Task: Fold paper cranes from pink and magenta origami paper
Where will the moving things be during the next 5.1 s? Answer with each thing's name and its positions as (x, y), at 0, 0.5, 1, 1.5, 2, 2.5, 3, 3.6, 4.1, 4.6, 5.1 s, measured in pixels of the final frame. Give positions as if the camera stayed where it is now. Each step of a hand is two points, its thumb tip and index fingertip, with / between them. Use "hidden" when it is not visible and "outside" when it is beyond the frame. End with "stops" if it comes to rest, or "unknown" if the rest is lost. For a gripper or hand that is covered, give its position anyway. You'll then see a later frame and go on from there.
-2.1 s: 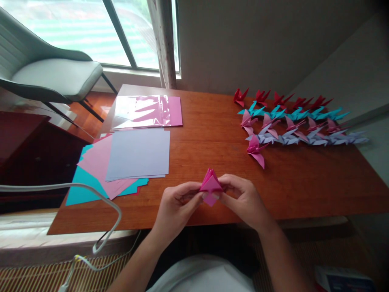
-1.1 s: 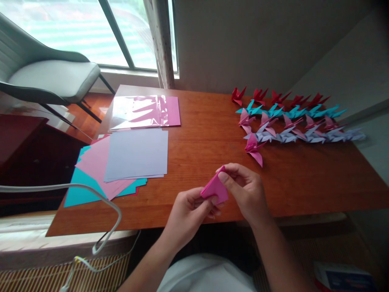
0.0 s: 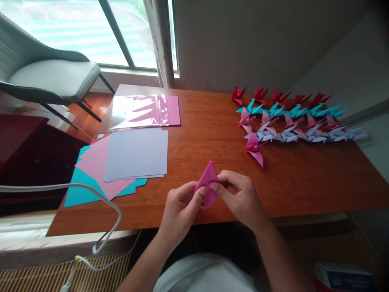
partly folded magenta origami paper: (208, 182) (210, 186) (207, 201) (208, 200) (215, 191) (215, 186) (218, 186) (209, 163) (204, 159) (203, 158) (210, 164)
left hand: (209, 190)/(213, 194) (210, 190)/(211, 194) (209, 184)/(207, 189) (210, 182)/(209, 184) (220, 195)/(218, 202) (222, 196)/(220, 198) (225, 199)/(223, 202) (216, 171)/(215, 175) (206, 165)/(207, 163) (203, 166)/(208, 162) (210, 171)/(215, 167)
right hand: (210, 184)/(211, 191) (207, 195)/(212, 195) (207, 197)/(213, 204) (211, 195)/(215, 202) (214, 184)/(216, 192) (218, 172)/(219, 181) (223, 168)/(222, 176) (215, 169)/(213, 170) (208, 173)/(213, 151) (205, 174)/(203, 162) (218, 171)/(211, 165)

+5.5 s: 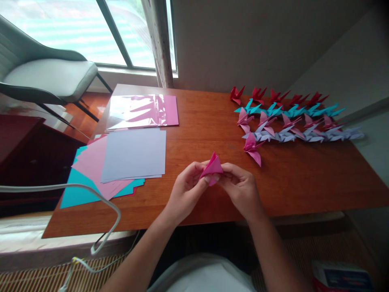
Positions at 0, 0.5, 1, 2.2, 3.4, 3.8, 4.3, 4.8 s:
partly folded magenta origami paper: (213, 168) (220, 176) (219, 183) (217, 201) (216, 177) (215, 171) (216, 171) (220, 181)
left hand: (214, 176)/(214, 176) (216, 180)/(215, 176) (216, 180)/(217, 179) (217, 180)/(215, 187) (220, 182)/(219, 183) (221, 183)/(217, 185) (222, 188)/(220, 186) (221, 189)/(220, 194)
right hand: (214, 176)/(211, 173) (218, 176)/(218, 174) (220, 177)/(222, 179) (214, 191)/(216, 198) (221, 177)/(220, 184) (220, 178)/(218, 183) (219, 174)/(218, 178) (222, 168)/(223, 175)

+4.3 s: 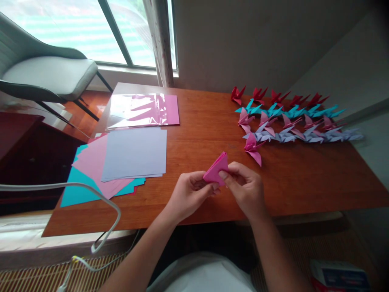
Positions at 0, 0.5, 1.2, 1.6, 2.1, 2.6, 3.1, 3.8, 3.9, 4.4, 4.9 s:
partly folded magenta origami paper: (216, 170) (221, 180) (218, 168) (217, 167) (210, 167) (212, 166) (208, 166) (207, 166) (207, 166) (214, 169) (219, 174)
left hand: (223, 187)/(221, 185) (222, 188)/(221, 193) (217, 177)/(218, 179) (215, 176)/(217, 177) (211, 172)/(214, 170) (203, 167)/(213, 171) (213, 173)/(216, 173) (200, 167)/(204, 184) (203, 168)/(207, 182) (215, 176)/(219, 183) (222, 184)/(218, 195)
right hand: (220, 173)/(218, 177) (223, 168)/(224, 175) (226, 167)/(228, 162) (226, 169)/(226, 167) (216, 180)/(206, 175) (218, 181)/(207, 172) (211, 185)/(202, 172) (213, 194)/(200, 178) (218, 193)/(203, 178) (218, 167)/(214, 168) (217, 166)/(219, 177)

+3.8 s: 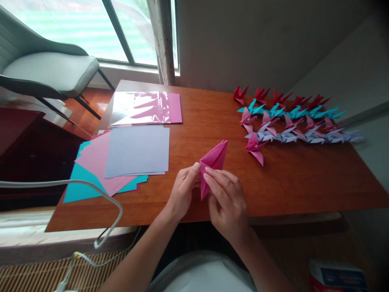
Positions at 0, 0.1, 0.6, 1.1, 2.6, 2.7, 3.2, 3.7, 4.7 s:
partly folded magenta origami paper: (210, 165) (210, 165) (217, 168) (221, 172) (218, 176) (218, 176) (222, 171) (229, 172) (223, 163)
left hand: (203, 165)/(207, 182) (207, 166)/(210, 180) (218, 175)/(222, 181) (225, 182)/(221, 194) (217, 169)/(212, 184) (217, 169)/(214, 182) (226, 180)/(216, 186) (224, 177)/(219, 185) (216, 186)/(221, 161)
right hand: (216, 192)/(204, 176) (220, 191)/(207, 175) (221, 166)/(217, 167) (220, 165)/(221, 176) (222, 170)/(219, 171) (222, 171)/(219, 171) (223, 171)/(222, 173) (234, 164)/(232, 171) (218, 167)/(221, 164)

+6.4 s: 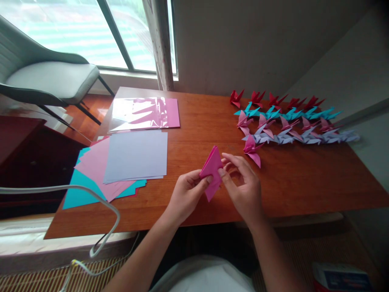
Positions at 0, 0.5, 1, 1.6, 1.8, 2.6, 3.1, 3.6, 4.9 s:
partly folded magenta origami paper: (212, 172) (212, 172) (214, 173) (213, 175) (212, 173) (211, 171) (211, 172) (209, 171) (219, 176)
left hand: (217, 178)/(220, 176) (218, 177)/(220, 176) (216, 178)/(221, 177) (211, 177)/(217, 179) (206, 173)/(213, 178) (210, 175)/(217, 172) (213, 175)/(217, 173) (213, 174)/(213, 172) (225, 189)/(220, 188)
right hand: (221, 171)/(220, 157) (222, 175)/(218, 162) (220, 175)/(226, 162) (215, 185)/(205, 183) (215, 185)/(204, 180) (214, 174)/(212, 168) (215, 174)/(213, 172) (218, 172)/(218, 178) (220, 166)/(223, 179)

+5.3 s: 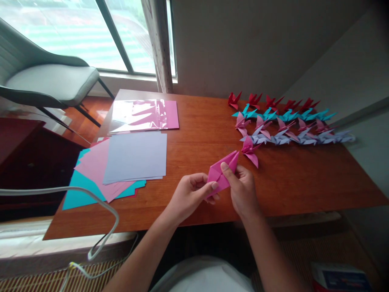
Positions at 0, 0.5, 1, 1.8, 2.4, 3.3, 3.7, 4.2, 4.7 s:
partly folded magenta origami paper: (220, 174) (219, 176) (217, 175) (219, 175) (220, 173) (225, 174) (227, 175) (215, 176) (208, 177)
left hand: (221, 183)/(216, 192) (223, 187)/(217, 193) (220, 185)/(217, 192) (218, 181)/(219, 192) (218, 180)/(214, 194) (220, 181)/(219, 193) (220, 182)/(221, 189) (202, 180)/(204, 174) (191, 183)/(197, 173)
right hand: (222, 165)/(225, 178) (214, 174)/(223, 185) (210, 177)/(220, 185) (216, 171)/(222, 184) (216, 169)/(223, 185) (227, 160)/(229, 176) (234, 159)/(236, 176) (230, 164)/(231, 181) (223, 169)/(220, 178)

